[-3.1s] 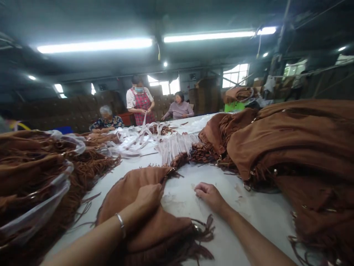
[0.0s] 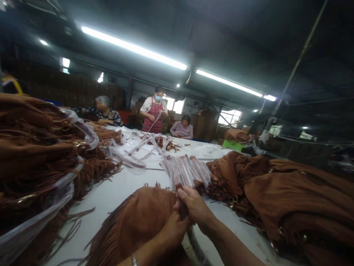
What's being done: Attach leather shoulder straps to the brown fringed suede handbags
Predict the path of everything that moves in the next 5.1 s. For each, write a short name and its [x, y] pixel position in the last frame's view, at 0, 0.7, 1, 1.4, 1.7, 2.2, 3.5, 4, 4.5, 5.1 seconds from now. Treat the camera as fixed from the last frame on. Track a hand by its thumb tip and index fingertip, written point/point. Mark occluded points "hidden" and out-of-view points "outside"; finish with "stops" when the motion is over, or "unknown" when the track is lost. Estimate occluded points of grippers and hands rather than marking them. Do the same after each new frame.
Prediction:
brown fringed suede handbag: [141, 222] [154, 254] [151, 256] outside outside outside outside outside outside outside
plastic-wrapped leather shoulder strap: [191, 235] outside outside outside outside outside outside outside outside outside
right hand: [178, 190]/[177, 199] [197, 223]/[199, 224] [199, 220]/[201, 225] [205, 213]/[204, 225] [206, 216]/[208, 226] [209, 217]/[210, 229] [208, 222]/[212, 231] [207, 221]/[210, 229] [210, 224]/[211, 231] [211, 213]/[208, 230]

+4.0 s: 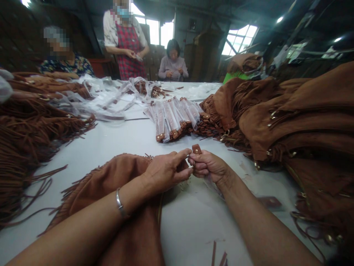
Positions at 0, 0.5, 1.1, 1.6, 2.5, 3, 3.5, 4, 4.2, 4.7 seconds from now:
plastic-wrapped leather shoulder strap: [217, 189] [265, 203] [270, 205] [252, 197] [211, 195] [219, 193] [223, 186] [220, 186] [219, 186] [253, 198]
left hand: [189, 169]/[191, 152] [189, 169]/[187, 155] [183, 163]/[186, 152] [184, 163]/[186, 154] [184, 161]/[186, 151] [186, 165]/[181, 160] [188, 169]/[181, 163] [189, 171]/[183, 165] [190, 171]/[183, 166] [190, 172]/[183, 169]
right hand: [189, 156]/[192, 162] [191, 158]/[193, 163] [194, 147]/[191, 163] [184, 154]/[186, 163] [187, 152]/[189, 156] [188, 155]/[191, 160] [192, 145]/[187, 157] [187, 152]/[191, 160] stops

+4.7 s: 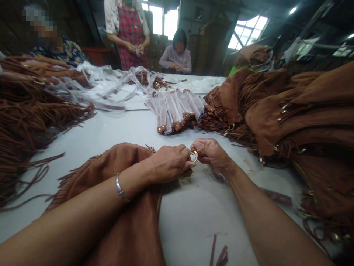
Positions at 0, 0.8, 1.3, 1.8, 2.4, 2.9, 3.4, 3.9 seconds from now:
brown fringed suede handbag: [127, 211] [121, 219] [123, 218] [125, 213] [122, 208] [126, 205] [136, 199] [131, 190]
plastic-wrapped leather shoulder strap: [263, 192] [229, 183] [253, 181] [261, 177] [235, 182] [217, 171] [269, 187] [212, 164]
left hand: [194, 164]/[186, 161] [194, 168]/[188, 162] [199, 174]/[186, 164] [198, 179]/[190, 167] [195, 172]/[189, 162] [194, 166]/[183, 160] [187, 163]/[184, 155] [180, 154]/[177, 145]
right hand: [193, 143]/[197, 152] [195, 150]/[203, 160] [195, 154]/[202, 164] [198, 157]/[204, 171] [194, 158]/[204, 172] [195, 158]/[202, 169] [192, 159]/[196, 165] [236, 173]/[230, 168]

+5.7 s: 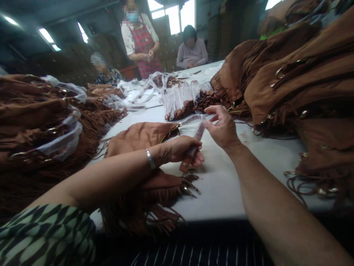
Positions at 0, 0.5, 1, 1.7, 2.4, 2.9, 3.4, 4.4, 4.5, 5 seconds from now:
brown fringed suede handbag: [138, 148] [138, 148] [138, 148] [129, 155] [129, 146] [127, 151] stops
plastic-wrapped leather shoulder strap: [200, 129] [198, 122] [202, 126] [189, 130] [184, 128] [181, 131] [176, 132] [177, 131] [174, 129] [174, 132]
left hand: [201, 145]/[202, 150] [192, 141]/[187, 146] unknown
right hand: [201, 124]/[203, 120] [174, 153]/[176, 151] [179, 152]/[179, 151] [181, 139]/[185, 144] [174, 140]/[179, 148] [168, 148]/[180, 155] [166, 155]/[171, 156] [168, 147]/[173, 153] [168, 146]/[170, 154] [166, 148]/[173, 157]

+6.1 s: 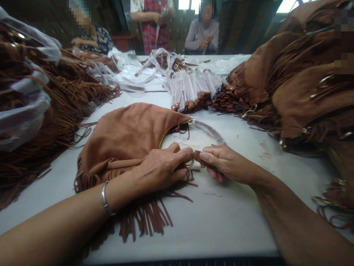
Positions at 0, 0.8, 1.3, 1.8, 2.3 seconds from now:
left hand: [183, 168]/[187, 158] [188, 180]/[190, 168] [188, 172]/[183, 167] [187, 174]/[183, 169] [190, 181]/[186, 172]
right hand: [199, 154]/[207, 167] [194, 162]/[200, 168] [198, 155]/[204, 165] [197, 156]/[204, 169] [198, 159]/[209, 173]

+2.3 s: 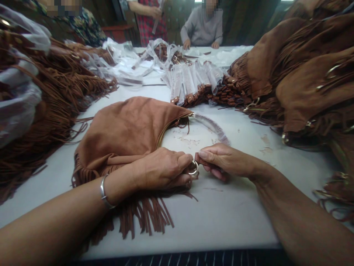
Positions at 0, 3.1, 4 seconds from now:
plastic-wrapped leather shoulder strap: [218, 132] [229, 132] [229, 132]
left hand: [190, 176]/[186, 167] [185, 158]/[183, 150] [188, 169]/[181, 165]
right hand: [198, 153]/[209, 168] [196, 164]/[193, 172] [205, 157]/[212, 168]

